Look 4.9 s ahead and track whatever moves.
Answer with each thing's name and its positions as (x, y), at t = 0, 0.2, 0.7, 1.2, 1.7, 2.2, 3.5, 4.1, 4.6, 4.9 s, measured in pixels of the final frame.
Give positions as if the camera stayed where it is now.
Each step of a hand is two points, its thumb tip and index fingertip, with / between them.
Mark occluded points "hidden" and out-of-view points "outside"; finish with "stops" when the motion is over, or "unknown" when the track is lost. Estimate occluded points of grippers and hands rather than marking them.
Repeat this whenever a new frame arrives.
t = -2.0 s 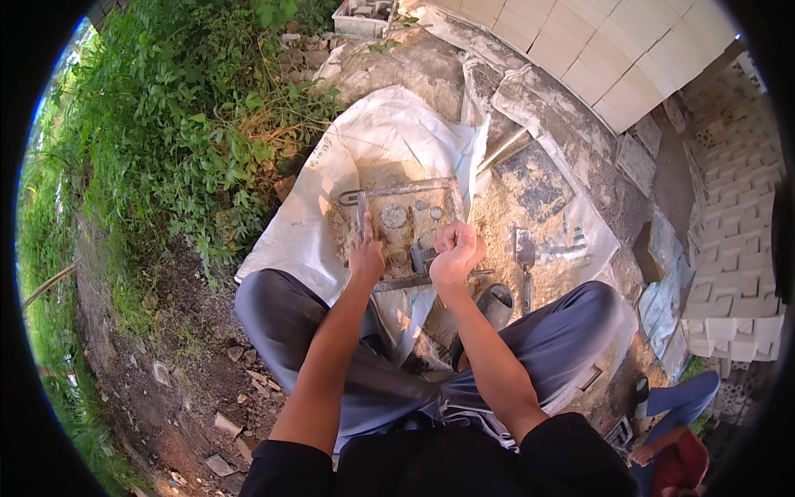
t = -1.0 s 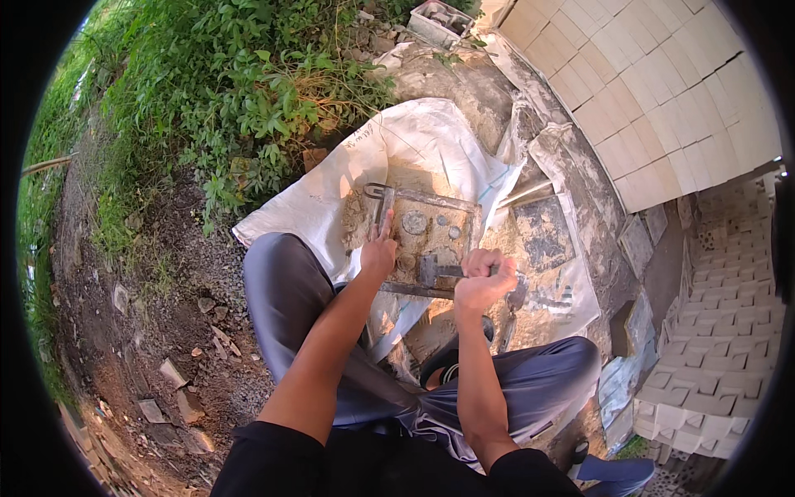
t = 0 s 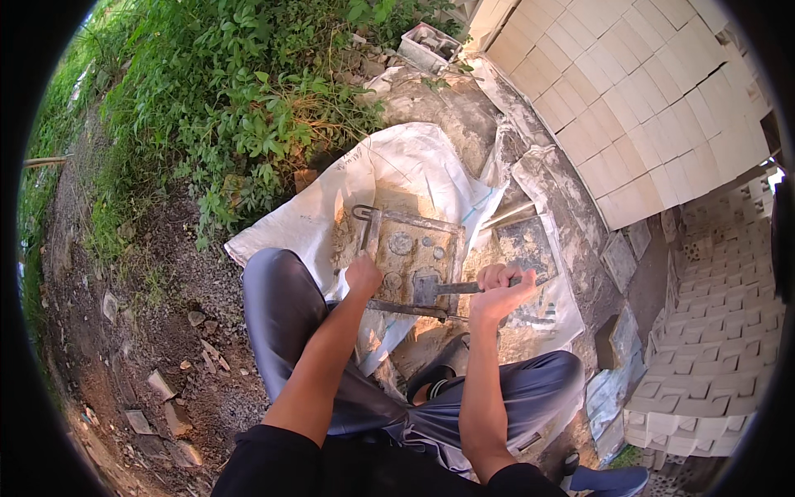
flat-headed metal tamping tool: (460, 288) (504, 271) (522, 278) (509, 253) (501, 232) (484, 229) (483, 224) (498, 242) (479, 266) (501, 274)
left hand: (374, 268)/(365, 259) (401, 279)/(399, 256) (413, 291)/(405, 264) (406, 302)/(399, 267) (418, 282)/(413, 249) (421, 279)/(425, 251) (418, 278)/(421, 252) unknown
right hand: (533, 270)/(507, 289) (587, 239)/(560, 261) (565, 238)/(550, 261) (559, 214)/(537, 241) (559, 218)/(529, 240) (538, 220)/(514, 241) (529, 215)/(504, 237) (565, 237)/(530, 259) (522, 267)/(499, 286) (576, 289)/(533, 304)

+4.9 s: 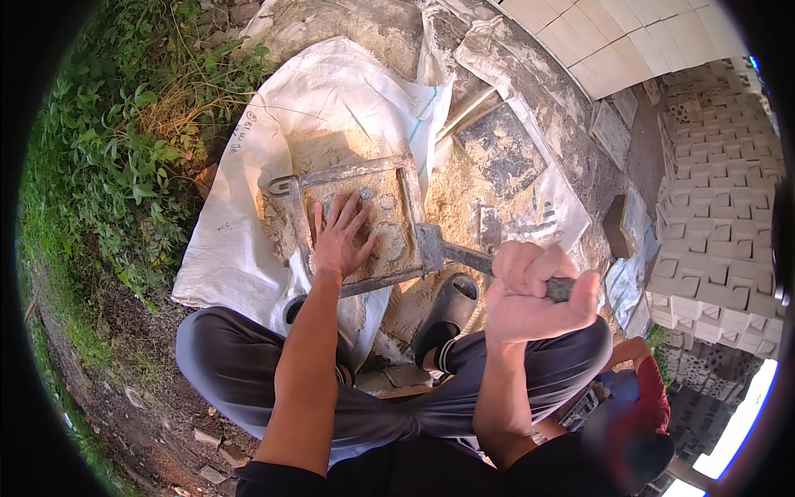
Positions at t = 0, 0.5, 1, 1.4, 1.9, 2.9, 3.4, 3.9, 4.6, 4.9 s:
flat-headed metal tamping tool: (475, 260) (451, 263) (459, 231) (455, 203) (461, 181) (453, 158) (427, 172) (428, 162) (450, 157) (431, 152)
right hand: (600, 277)/(533, 295) (523, 266)/(486, 283) (549, 192)/(506, 233) (554, 149)/(509, 196) (530, 143)/(487, 185) (549, 110)/(516, 153) (506, 144)/(469, 179) (502, 106)/(467, 154) (567, 127)/(518, 154) (548, 114)/(495, 158)

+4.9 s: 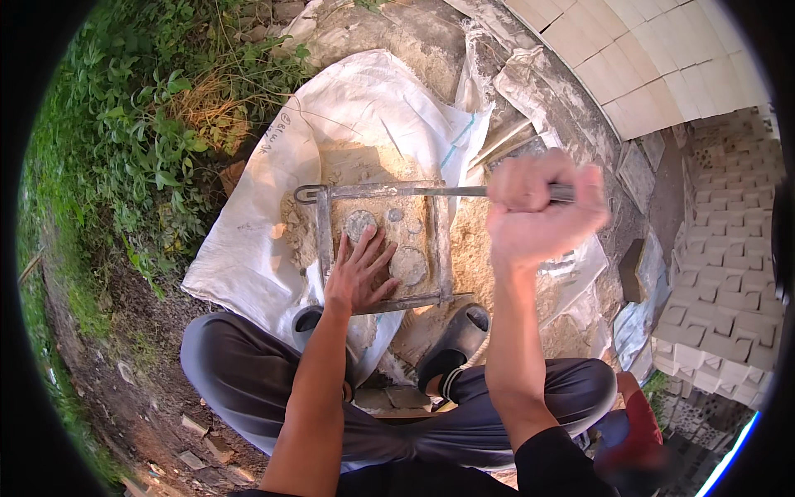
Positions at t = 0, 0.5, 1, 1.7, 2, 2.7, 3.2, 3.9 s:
flat-headed metal tamping tool: (475, 191) (432, 195) (434, 206) (441, 199) (413, 185) (360, 197) (346, 192) (312, 201)
right hand: (594, 169)/(536, 205) (506, 175)/(471, 207) (521, 216)/(486, 234) (573, 168)/(511, 212) (552, 124)/(491, 188) (451, 163)/(426, 204) (449, 116)/(411, 186) (340, 191)/(343, 216)

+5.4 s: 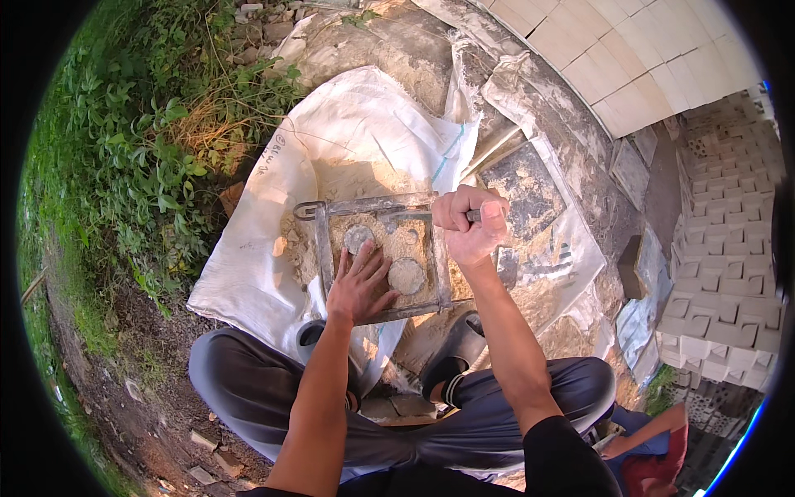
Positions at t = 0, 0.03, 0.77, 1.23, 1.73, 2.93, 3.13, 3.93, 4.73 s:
flat-headed metal tamping tool: (424, 216) (427, 217) (451, 211) (435, 217) (340, 250) (329, 240) (342, 230) (364, 283) (365, 313)
left hand: (398, 292)/(388, 257) (397, 293)/(388, 257) (397, 293)/(388, 259) (345, 267)/(333, 256) (331, 254)/(341, 264) (332, 253)/(342, 256) (329, 257)/(341, 257) (328, 255)/(338, 252) (330, 248)/(337, 257)
right hand: (508, 206)/(469, 226) (525, 201)/(481, 224) (530, 185)/(500, 220) (514, 141)/(481, 193) (379, 189)/(382, 229) (347, 167)/(348, 197) (374, 155)/(373, 199) (408, 224)/(403, 268) (401, 268)/(404, 309)

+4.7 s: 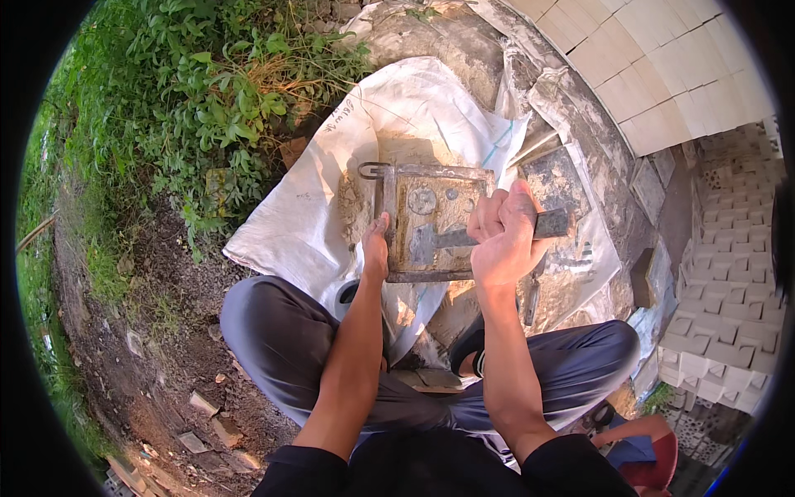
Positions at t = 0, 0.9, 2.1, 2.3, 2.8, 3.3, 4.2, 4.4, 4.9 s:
flat-headed metal tamping tool: (463, 237) (462, 206) (455, 220) (456, 227) (452, 219) (471, 226) (495, 242) (482, 224) (484, 185)
right hand: (502, 197)/(497, 236) (475, 160)/(478, 194) (532, 187)/(495, 220) (541, 196)/(501, 227) (510, 172)/(480, 211) (543, 183)/(505, 210) (566, 209)/(537, 241) (550, 194)/(524, 226) (547, 150)/(525, 184)

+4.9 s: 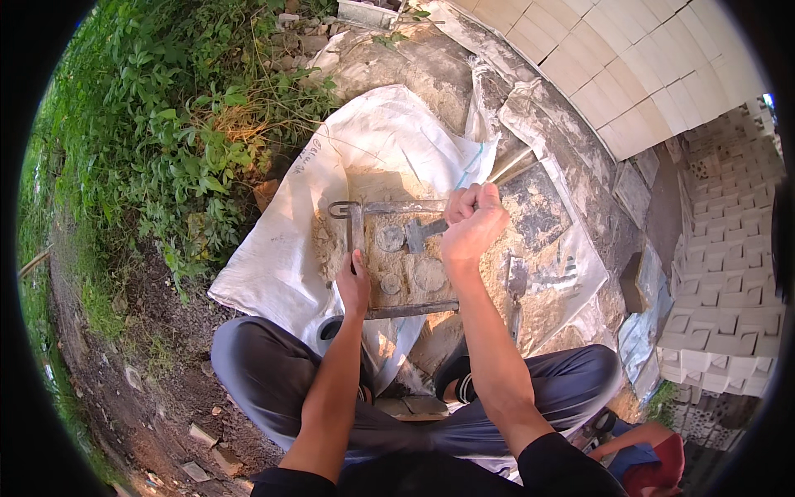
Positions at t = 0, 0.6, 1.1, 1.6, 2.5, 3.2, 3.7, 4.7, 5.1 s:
flat-headed metal tamping tool: (439, 226) (447, 230) (442, 238) (469, 239) (474, 223) (496, 231) (458, 236) (497, 245) (495, 244)
right hand: (504, 184)/(482, 221) (506, 194)/(484, 232) (498, 194)/(478, 231) (540, 199)/(507, 234) (531, 176)/(516, 218) (549, 192)/(530, 224) (509, 200)/(488, 224) (587, 229)/(536, 246) (570, 224)/(532, 244)

